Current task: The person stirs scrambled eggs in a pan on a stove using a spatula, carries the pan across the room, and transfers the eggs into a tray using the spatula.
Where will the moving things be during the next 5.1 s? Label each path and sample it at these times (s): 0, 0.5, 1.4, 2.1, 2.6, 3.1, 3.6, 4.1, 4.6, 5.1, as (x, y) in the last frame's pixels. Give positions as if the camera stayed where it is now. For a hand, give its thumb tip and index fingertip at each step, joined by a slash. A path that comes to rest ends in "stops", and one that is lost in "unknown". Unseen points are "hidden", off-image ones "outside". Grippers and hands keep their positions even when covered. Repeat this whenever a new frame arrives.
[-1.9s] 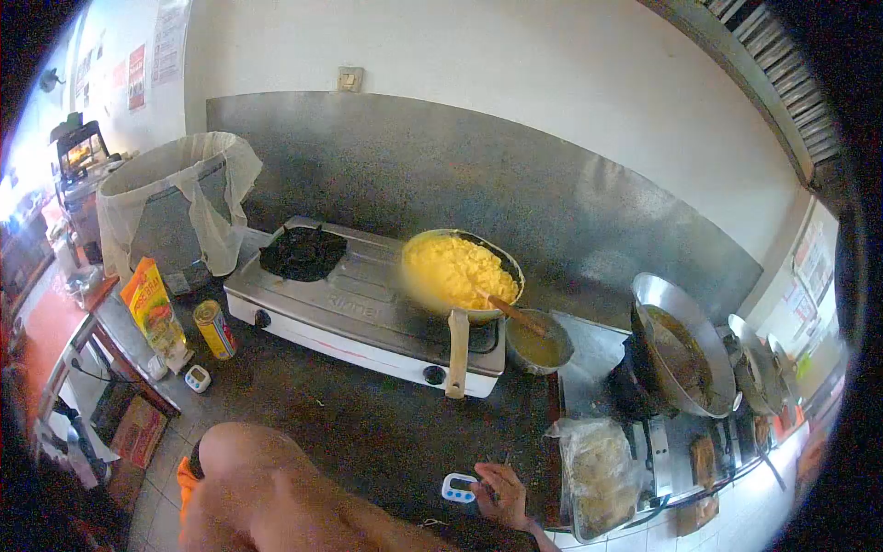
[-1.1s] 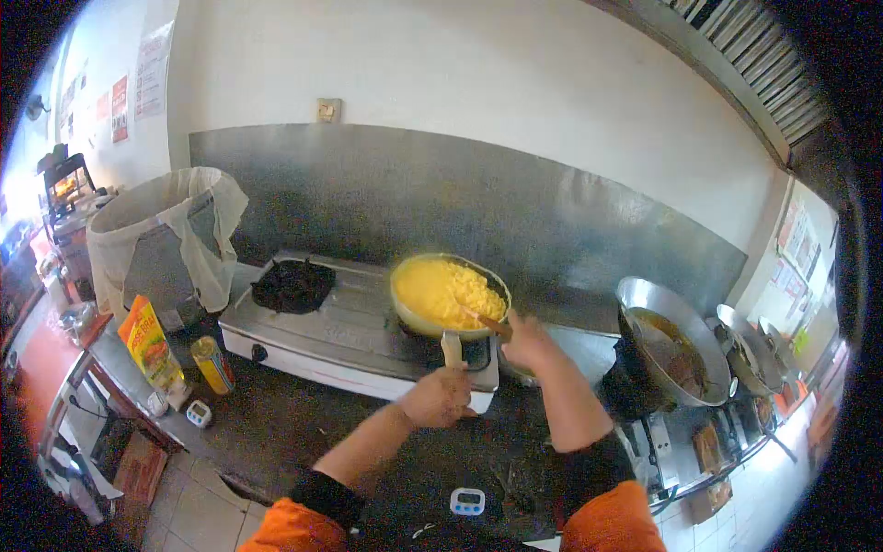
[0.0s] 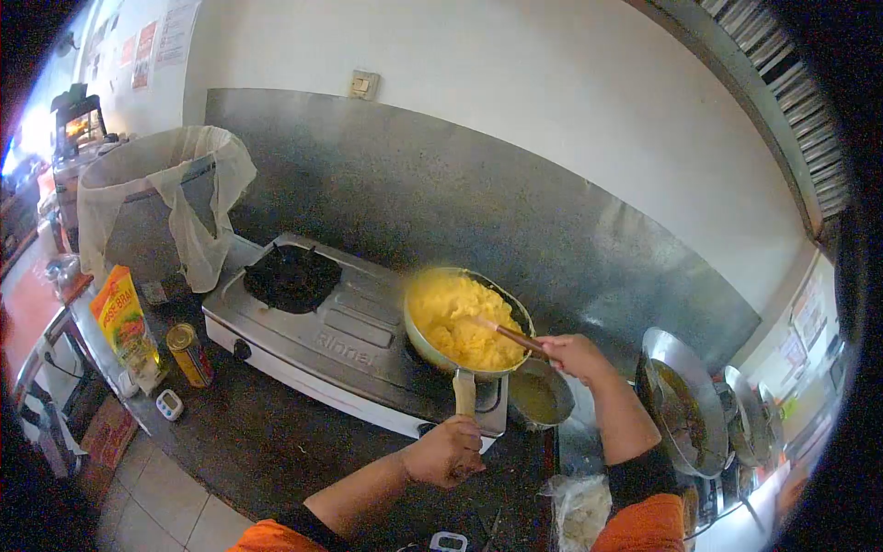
pink spatula with a wooden handle: (508, 333) (511, 343) (526, 342) (496, 343) (499, 348) (525, 307) (517, 300) (535, 321) (537, 329) (457, 332)
left hand: (465, 475)/(477, 466) (473, 472)/(474, 465) (485, 471)/(479, 464) (481, 470)/(479, 463) (473, 470)/(469, 462) (461, 475)/(460, 461) (457, 481)/(460, 463) (457, 477)/(454, 463) (461, 472)/(457, 462) (470, 475)/(470, 464)
right hand: (544, 347)/(538, 344) (543, 351)/(540, 344) (547, 359)/(543, 351) (526, 366)/(522, 352) (538, 357)/(533, 353) (551, 321)/(547, 317) (563, 316)/(550, 306) (569, 327)/(562, 320) (576, 333)/(566, 329) (486, 346)/(489, 346)

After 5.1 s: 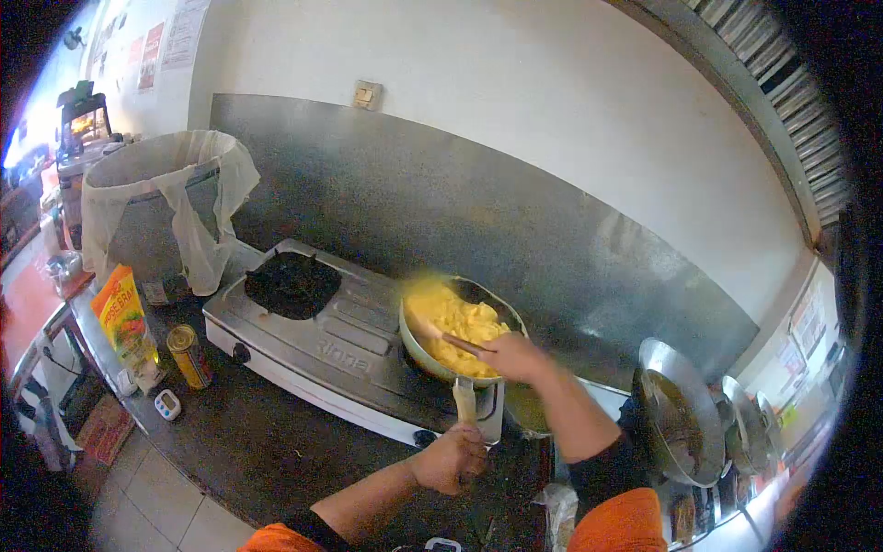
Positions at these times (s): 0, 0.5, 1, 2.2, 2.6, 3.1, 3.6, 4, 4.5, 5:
frying pan of scrambled eggs with a light wooden handle: (462, 334) (461, 335) (465, 335) (481, 335) (477, 336) (472, 333) (472, 330) (475, 329) (469, 330) (468, 326)
pink spatula with a wooden handle: (454, 341) (474, 333) (462, 331) (496, 316) (510, 310) (506, 312) (493, 298) (478, 313) (536, 314) (485, 299)
left hand: (465, 481)/(465, 470) (459, 482)/(461, 468) (452, 481)/(452, 468) (460, 484)/(469, 469) (454, 483)/(458, 471) (453, 483)/(459, 471) (446, 486)/(455, 471) (456, 487)/(467, 472) (454, 490)/(468, 472) (466, 475)/(459, 472)
right hand: (483, 355)/(486, 355) (513, 343)/(504, 338) (492, 345)/(487, 335) (513, 337)/(507, 331) (535, 319)/(532, 315) (543, 320)/(539, 314) (523, 307)/(517, 299) (517, 320)/(505, 312) (570, 318)/(564, 310) (516, 301)/(513, 295)

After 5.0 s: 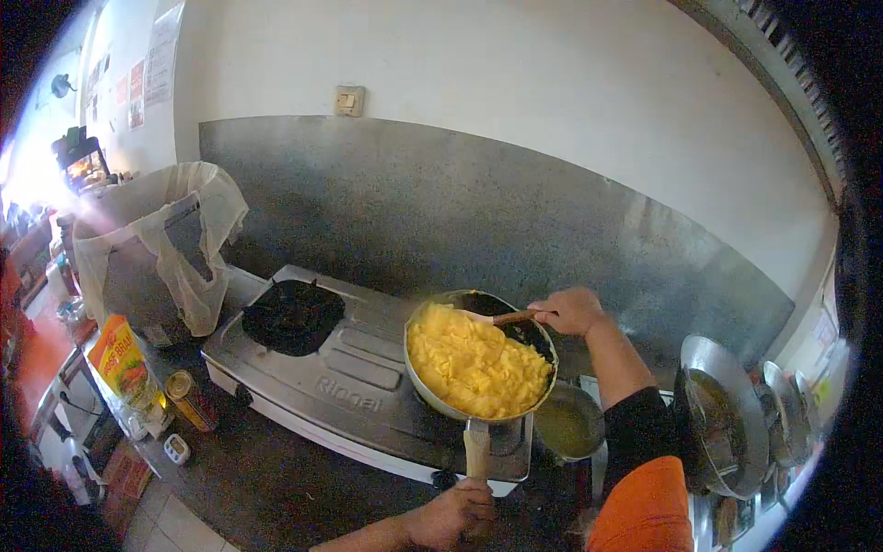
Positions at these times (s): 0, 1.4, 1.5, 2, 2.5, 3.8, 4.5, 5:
frying pan of scrambled eggs with a light wooden handle: (480, 362) (482, 367) (481, 372) (480, 382) (485, 380) stops
pink spatula with a wooden handle: (502, 319) (477, 384) (504, 368) (538, 400) (516, 354) (498, 377) (509, 386) (459, 396)
left hand: (480, 533)/(472, 531) (469, 515)/(469, 511) (470, 523)/(470, 518) (462, 529)/(459, 525) (458, 537)/(459, 524) (468, 534)/(469, 527) (470, 539)/(467, 528) (537, 534)/(552, 518)
right hand: (539, 320)/(535, 310) (517, 395)/(522, 391) (539, 378)/(547, 375) (575, 398)/(574, 388) (554, 371)/(543, 367) (532, 388)/(525, 380) (542, 397)/(546, 392) (488, 415)/(484, 411)

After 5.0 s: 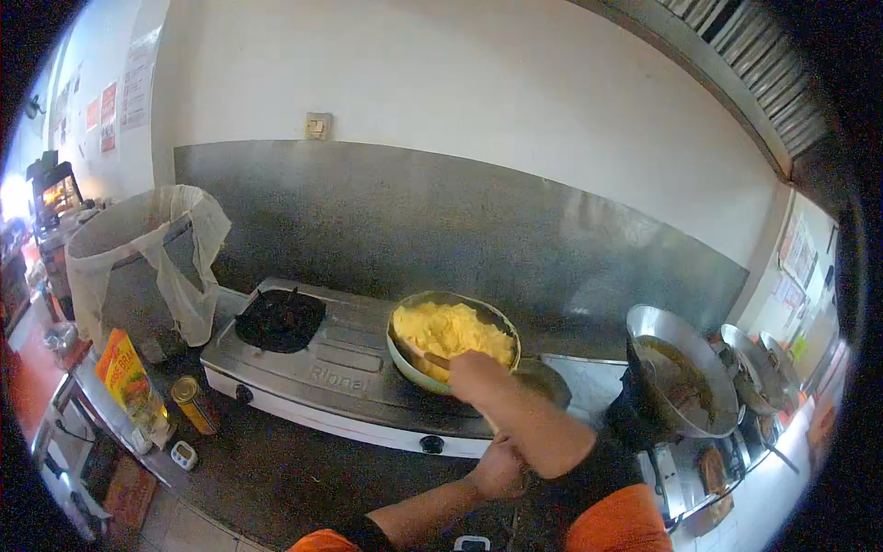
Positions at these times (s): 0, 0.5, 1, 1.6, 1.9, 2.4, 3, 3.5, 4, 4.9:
frying pan of scrambled eggs with a light wooden handle: (453, 344) (456, 349) (458, 343) (465, 340) (470, 337) (473, 335) (477, 338) (468, 342) stops
pink spatula with a wooden handle: (435, 360) (493, 339) (466, 357) (531, 332) (544, 338) (495, 357) (507, 349) (511, 344) (515, 341) (494, 362)
left hand: (522, 475)/(531, 458) (513, 481)/(516, 467) (504, 475)/(507, 467) (450, 476)/(446, 463) (432, 465)/(423, 455) (437, 463)/(427, 452) (486, 476)/(486, 465) (525, 469)/(526, 463) (517, 476)/(518, 466) (505, 471)/(505, 460)
right hand: (460, 372)/(456, 371) (529, 347)/(533, 362) (492, 372)/(497, 372) (570, 332)/(560, 327) (576, 328)/(566, 324) (529, 362)/(524, 355) (528, 363)/(530, 358) (508, 365)/(514, 358) (532, 353)/(535, 351) (516, 384)/(519, 377)

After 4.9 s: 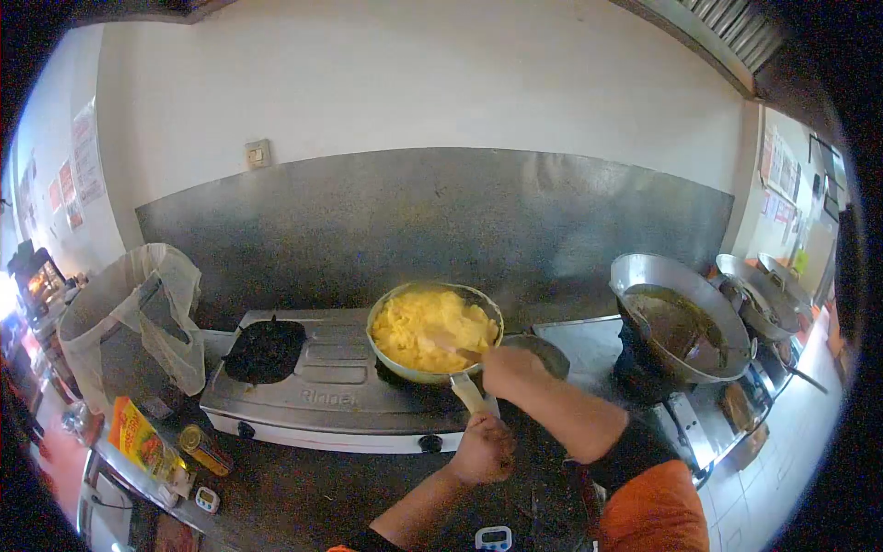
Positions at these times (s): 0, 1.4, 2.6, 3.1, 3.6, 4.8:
pink spatula with a wooden handle: (466, 353) (468, 319) (455, 372) stops
left hand: (503, 460)/(501, 450) (459, 486)/(452, 469) (470, 439)/(455, 443) (445, 461)/(439, 457) (440, 474)/(444, 464) outside
right hand: (493, 371)/(497, 363) (507, 327)/(499, 327) outside outside outside outside

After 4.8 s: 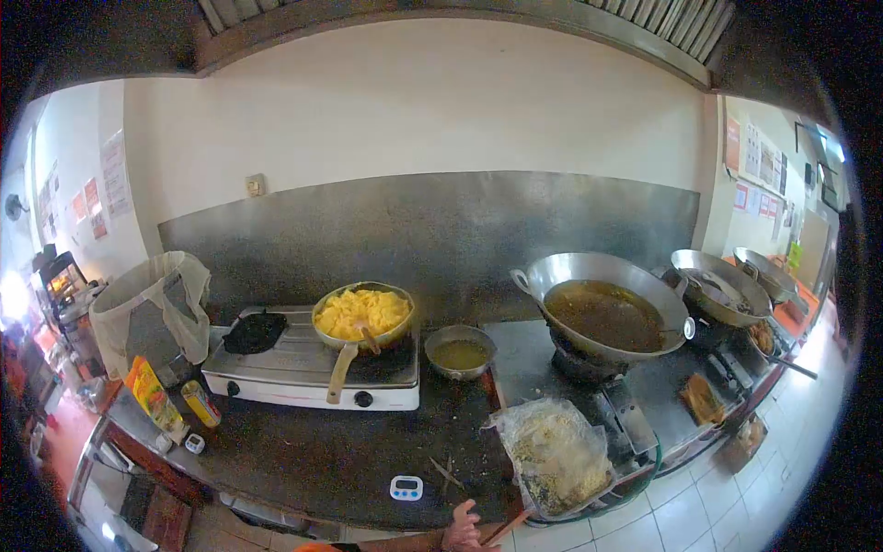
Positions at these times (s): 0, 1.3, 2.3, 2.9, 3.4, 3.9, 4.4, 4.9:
pink spatula with a wooden handle: (370, 337) (370, 337) (382, 309) (358, 307) (374, 309) (371, 296) (357, 329) (361, 320)
left hand: (501, 537)/(501, 529) (262, 458)/(264, 448) (359, 401)/(344, 399) (356, 400)/(349, 398) (359, 399)/(347, 400) (362, 399)/(353, 400) (357, 402)/(349, 398) (352, 406)/(349, 400)
right hand: (531, 543)/(531, 538) (425, 391)/(436, 379) (383, 318)/(391, 310) (372, 320)/(374, 308) (385, 304)/(397, 305) (381, 286)/(398, 285) (368, 326)/(367, 324) (366, 317)/(365, 316)

